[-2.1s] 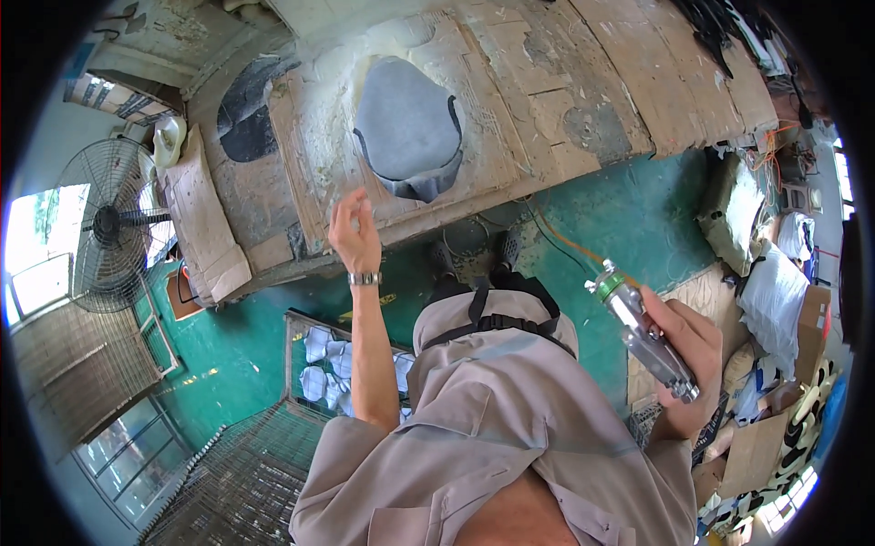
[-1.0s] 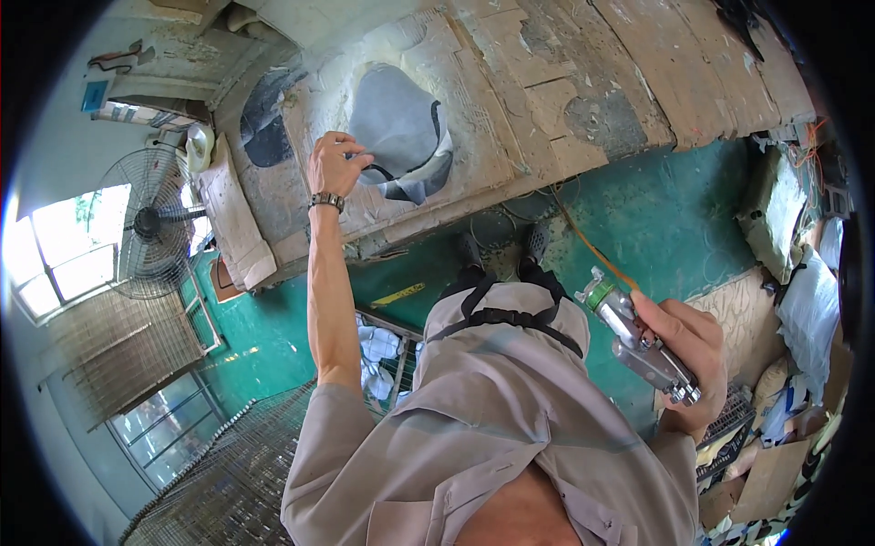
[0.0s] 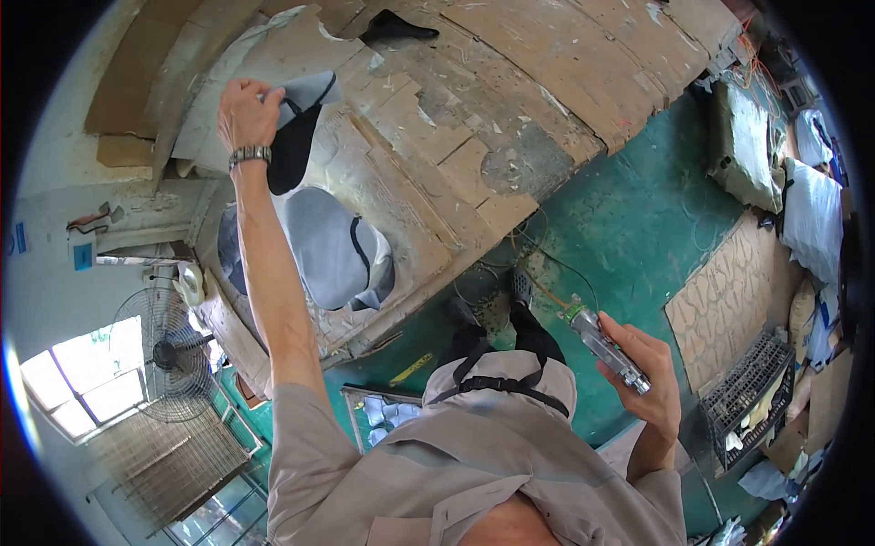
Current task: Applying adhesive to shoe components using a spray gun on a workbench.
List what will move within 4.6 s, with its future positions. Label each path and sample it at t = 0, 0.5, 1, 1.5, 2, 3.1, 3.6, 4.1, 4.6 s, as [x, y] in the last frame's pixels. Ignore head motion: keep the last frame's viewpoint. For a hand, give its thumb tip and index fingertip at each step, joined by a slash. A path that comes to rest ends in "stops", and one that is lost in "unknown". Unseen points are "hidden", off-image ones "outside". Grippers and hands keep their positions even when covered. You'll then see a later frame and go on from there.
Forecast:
metal spray gun with green collar: [606, 348] [608, 331] [592, 336] [542, 414] [395, 478] [332, 515] [339, 509] [306, 508] [304, 524]
grey fabric piece with black trim: [298, 120] [396, 46] [447, 99] stops
left hand: [279, 92]/[267, 93] [382, 74]/[368, 71] [373, 276]/[331, 250] [359, 280]/[313, 267] [358, 344]/[350, 333] [329, 523]/[302, 519] [342, 520]/[324, 524] [330, 531]/[281, 516] [333, 436]/[316, 427]
right hand: [602, 368]/[601, 316] [608, 351]/[605, 299] [601, 345]/[589, 297] [544, 436]/[535, 371] [401, 485]/[384, 449] [356, 508]/[325, 486] [360, 509]/[339, 493] [328, 496]/[301, 484] [315, 528]/[280, 508]

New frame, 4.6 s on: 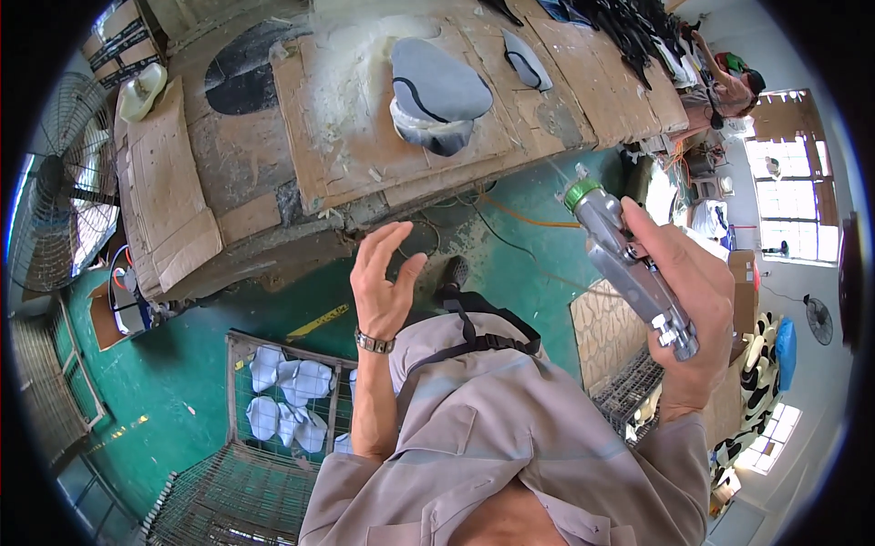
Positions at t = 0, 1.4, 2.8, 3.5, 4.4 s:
metal spray gun with green collar: [629, 266] [691, 222] [697, 178] [702, 188] [699, 202]
left hand: [421, 256]/[408, 227] [423, 201]/[413, 187] [391, 176]/[385, 164] [422, 116]/[417, 102] [430, 93]/[429, 88]
right hand: [635, 278]/[626, 199] [691, 233]/[689, 198] [699, 190]/[687, 149] [701, 199]/[695, 163] [706, 217]/[691, 181]

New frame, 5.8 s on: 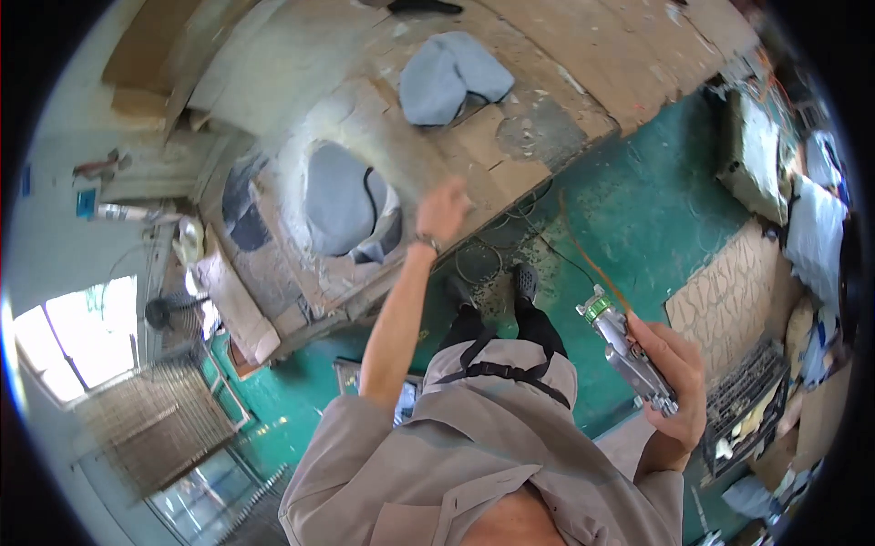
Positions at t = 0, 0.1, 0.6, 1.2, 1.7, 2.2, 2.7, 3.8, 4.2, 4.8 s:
metal spray gun with green collar: [628, 355] [612, 366] [548, 389] [376, 478] [315, 503] [316, 528] [393, 533] [529, 450] [473, 462] [440, 490]
grey fabric piece with black trim: [342, 198] [342, 198] [342, 198] [342, 198] [342, 198] [342, 198] [342, 198] [329, 211] [320, 220] [320, 220]
left hand: [459, 200]/[452, 182] [459, 279]/[459, 266] [434, 378]/[438, 378] [410, 368]/[412, 365] [414, 376]/[417, 373] [414, 373]/[416, 370] [397, 345]/[397, 339] [325, 240]/[313, 225] [308, 257]/[289, 248] [344, 332]/[335, 324]
right hand: [631, 391]/[632, 313] [621, 402]/[608, 321] [552, 407]/[539, 344] [387, 488]/[356, 450] [326, 513]/[292, 482] [325, 530]/[297, 510] [401, 539]/[381, 519] [534, 451]/[514, 417] [483, 468]/[463, 424] [452, 475]/[419, 439]

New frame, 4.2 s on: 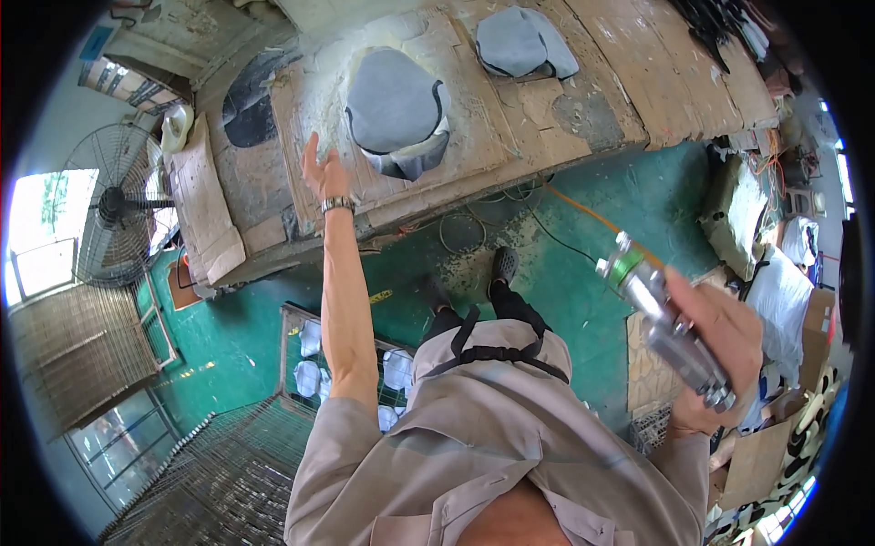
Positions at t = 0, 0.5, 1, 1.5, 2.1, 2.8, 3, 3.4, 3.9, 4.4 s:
metal spray gun with green collar: [667, 325] [620, 378] [678, 322] [681, 313] [672, 317] [706, 296] [690, 296] [597, 387] [382, 476] [485, 487]
grey fabric piece with black trim: [394, 101] [394, 101] [390, 102] [418, 57] outside [591, 48] stops
left hand: [336, 151]/[318, 135] [347, 249]/[338, 237] [364, 144]/[354, 126] [383, 40]/[377, 32] [584, 52]/[563, 20] [384, 332]/[384, 324] [398, 336]/[402, 331] [397, 319]/[399, 316] [389, 321]/[391, 318] [362, 202]/[358, 192]
right hand: [660, 344]/[684, 263] [629, 357]/[633, 288] [683, 345]/[682, 274] [682, 342]/[690, 275] [671, 340]/[693, 290] [698, 332]/[704, 258] [693, 316]/[686, 257] [589, 395]/[602, 330] [408, 476]/[363, 441] [493, 496]/[496, 460]

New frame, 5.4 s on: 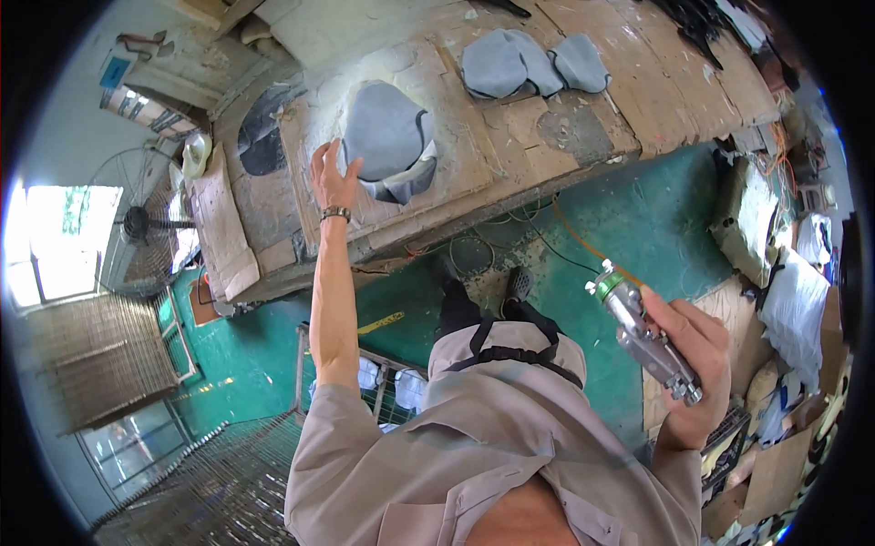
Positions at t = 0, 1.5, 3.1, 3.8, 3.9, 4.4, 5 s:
metal spray gun with green collar: [643, 334] [699, 336] [349, 419] [330, 481] [338, 483] [447, 483] [565, 410]
grey fabric piece with black trim: [383, 130] [571, 129] stops
left hand: [363, 166]/[348, 146] [555, 157]/[549, 136] [393, 348]/[396, 346] [380, 311]/[382, 307] [374, 300]/[376, 295] [368, 148]/[361, 134] [363, 157]/[354, 139]
right hand: [645, 369]/[653, 292] [693, 352]/[709, 300] [370, 432]/[324, 377] [353, 489]/[309, 451] [361, 492]/[316, 455] [457, 497]/[454, 452] [562, 426]/[585, 364]

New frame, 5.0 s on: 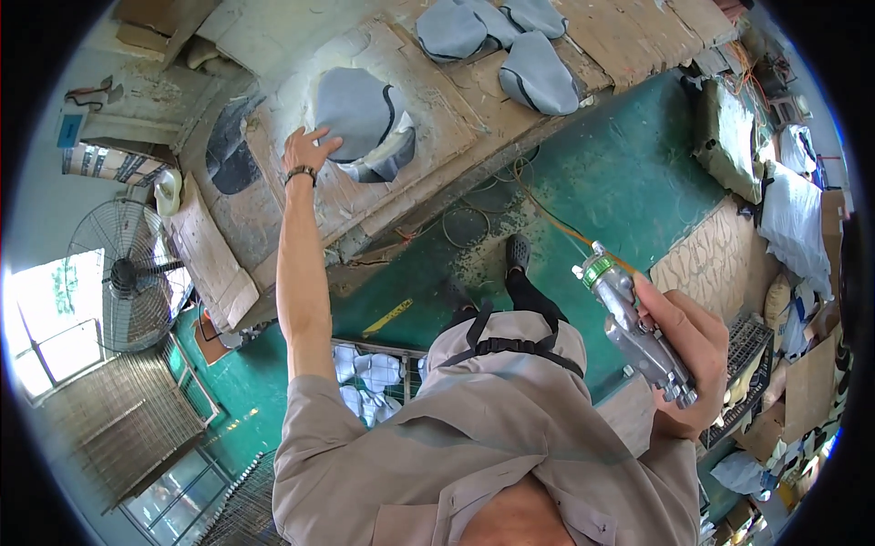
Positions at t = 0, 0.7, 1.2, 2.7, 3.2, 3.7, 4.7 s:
metal spray gun with green collar: [634, 328] [642, 309] [668, 317] [686, 253] [547, 346] [370, 424] [485, 467]
grey fabric piece with black trim: [354, 113] [324, 116] [345, 116] [495, 76] stops
left hand: [339, 143]/[326, 128] [324, 229]/[312, 223] [341, 152]/[331, 139] [430, 290]/[426, 283] [422, 329]/[423, 325] [410, 321]/[412, 317] [410, 310]/[411, 306]
right hand: [633, 348]/[643, 271] [652, 330]/[645, 246] [659, 333]/[675, 255] [686, 282]/[681, 205] [566, 377]/[564, 271] [395, 438]/[326, 374] [491, 497]/[499, 436]

